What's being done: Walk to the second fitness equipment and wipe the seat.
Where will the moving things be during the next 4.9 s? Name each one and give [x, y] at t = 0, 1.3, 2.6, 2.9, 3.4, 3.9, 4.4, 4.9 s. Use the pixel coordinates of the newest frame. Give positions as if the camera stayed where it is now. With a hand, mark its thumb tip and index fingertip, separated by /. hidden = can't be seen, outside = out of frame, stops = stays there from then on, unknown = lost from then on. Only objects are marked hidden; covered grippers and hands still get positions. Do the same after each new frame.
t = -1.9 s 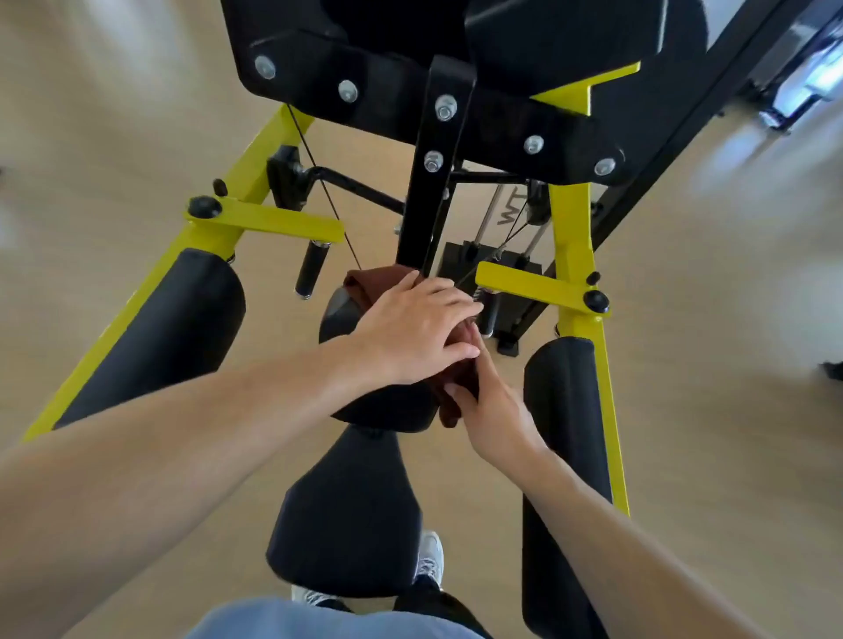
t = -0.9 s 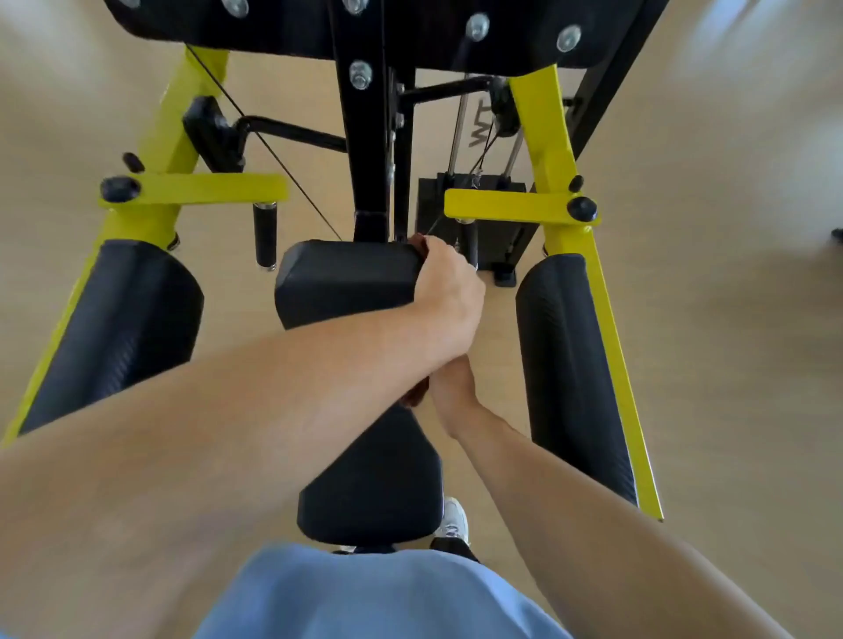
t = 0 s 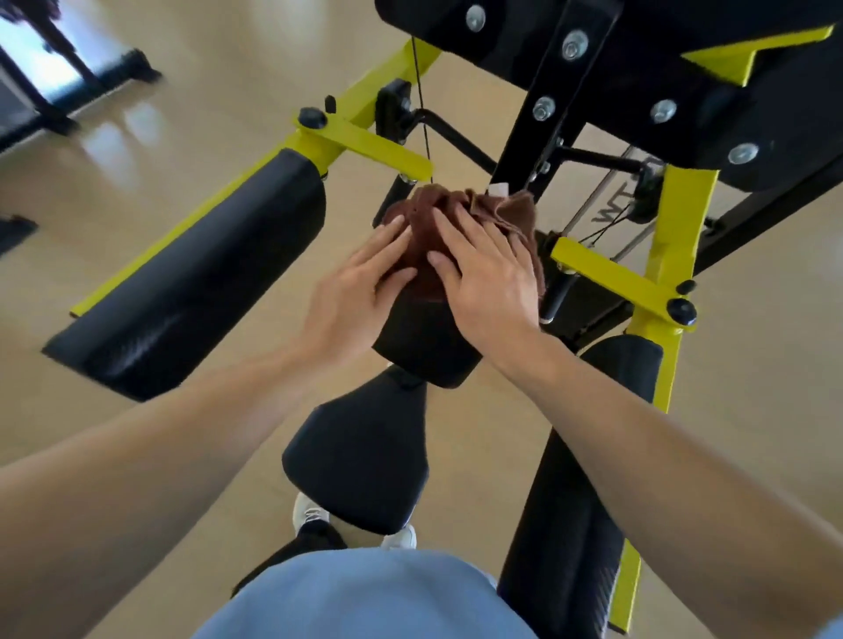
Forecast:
brown towel: [454, 235] [362, 326] [414, 225] [414, 212] [496, 245] [465, 237] [392, 251] [372, 301]
left hand: [409, 268]/[408, 224] [410, 367]/[415, 363] [424, 270]/[398, 231] [411, 202]/[421, 217] [489, 224]/[476, 236] [440, 265]/[451, 231] [382, 301]/[379, 272] [321, 367]/[322, 337]
right hand: [439, 246]/[441, 206] [386, 367]/[365, 353] [446, 246]/[434, 212] [420, 186]/[419, 214] [505, 225]/[489, 252] [473, 273]/[481, 234] [400, 268]/[387, 229] [377, 350]/[380, 327]

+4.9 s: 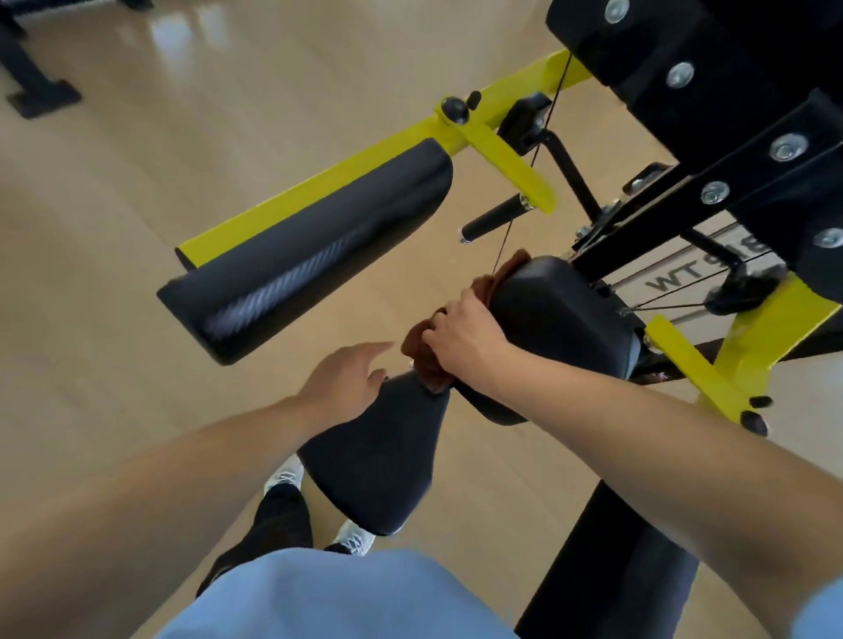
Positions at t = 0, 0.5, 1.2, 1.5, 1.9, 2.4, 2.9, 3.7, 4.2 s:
brown towel: [454, 316] [429, 373] [594, 380] [592, 377] [563, 368] [513, 394] [484, 415] [435, 367] [556, 370]
left hand: [384, 366]/[391, 334] [364, 393]/[377, 371] [570, 374]/[597, 336] [542, 414]/[556, 367] [530, 367]/[520, 379] [494, 389]/[489, 390] [472, 406]/[472, 413] [424, 337]/[425, 342] [526, 319]/[509, 328]
right hand: [446, 368]/[453, 344] [470, 423]/[447, 410] [590, 407]/[594, 355] [626, 383]/[668, 336] [607, 368]/[649, 337] [557, 414]/[546, 393] [507, 423]/[490, 406] [459, 396]/[440, 371] [540, 401]/[572, 380]

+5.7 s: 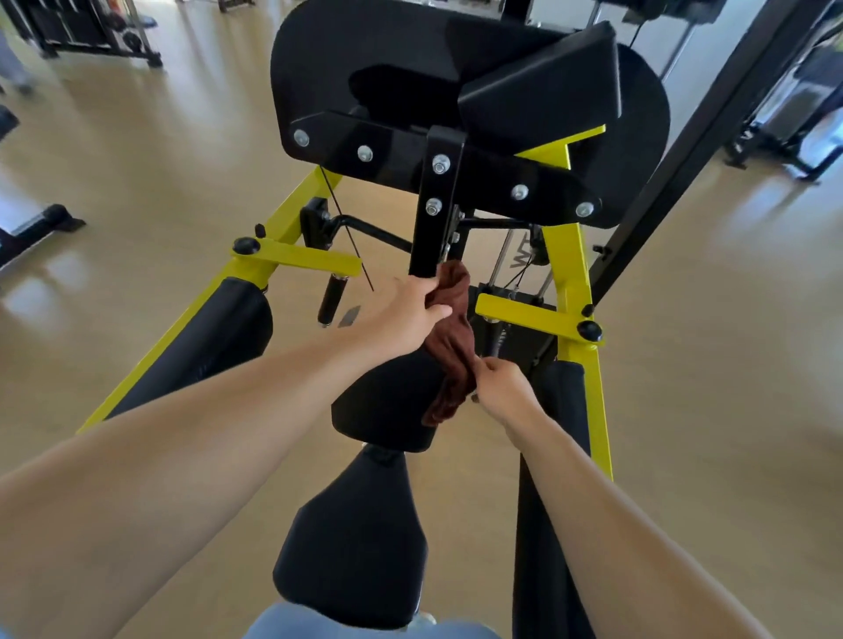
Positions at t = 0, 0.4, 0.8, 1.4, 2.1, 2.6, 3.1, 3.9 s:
brown towel: [452, 343] [447, 356] [516, 339] [353, 338] [349, 378] [377, 446] [396, 378] [462, 412]
left hand: [464, 304]/[441, 281] [443, 317]/[419, 296] [542, 278]/[536, 279] [289, 337]/[288, 340] [266, 425]/[260, 419] [274, 441]/[273, 435] [321, 336]/[328, 334] [419, 341]/[408, 306]
right hand: [473, 353]/[460, 373] [475, 362]/[464, 357] [553, 336]/[553, 316] [356, 334]/[352, 300] [348, 441]/[350, 421] [383, 474]/[372, 456] [433, 398]/[398, 394] [447, 423]/[432, 417]

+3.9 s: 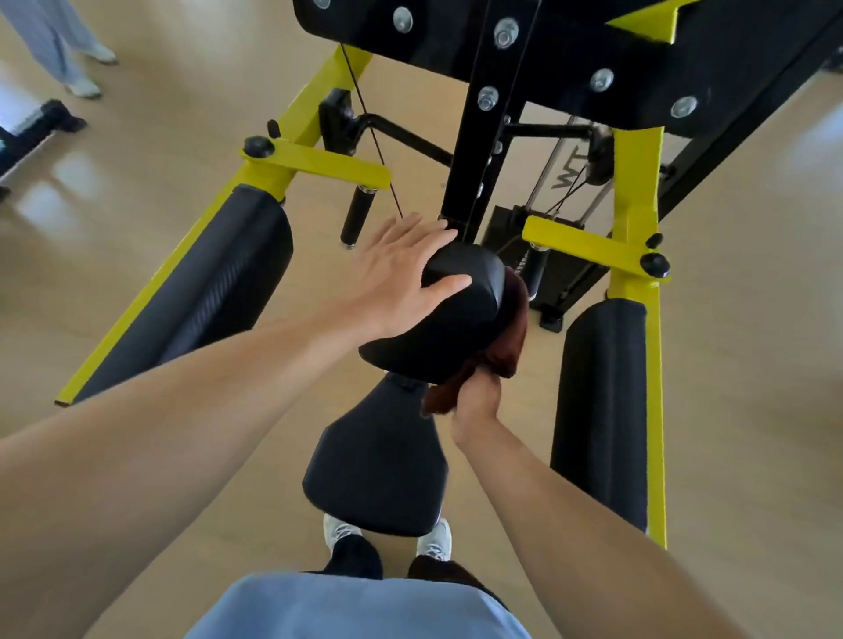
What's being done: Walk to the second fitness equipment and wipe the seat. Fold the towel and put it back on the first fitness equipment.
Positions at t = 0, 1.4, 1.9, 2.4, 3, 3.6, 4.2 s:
brown towel: [498, 349] outside outside outside outside outside outside
left hand: [464, 271]/[451, 228] outside outside outside outside outside outside
right hand: [481, 360]/[465, 353] outside outside outside outside outside outside

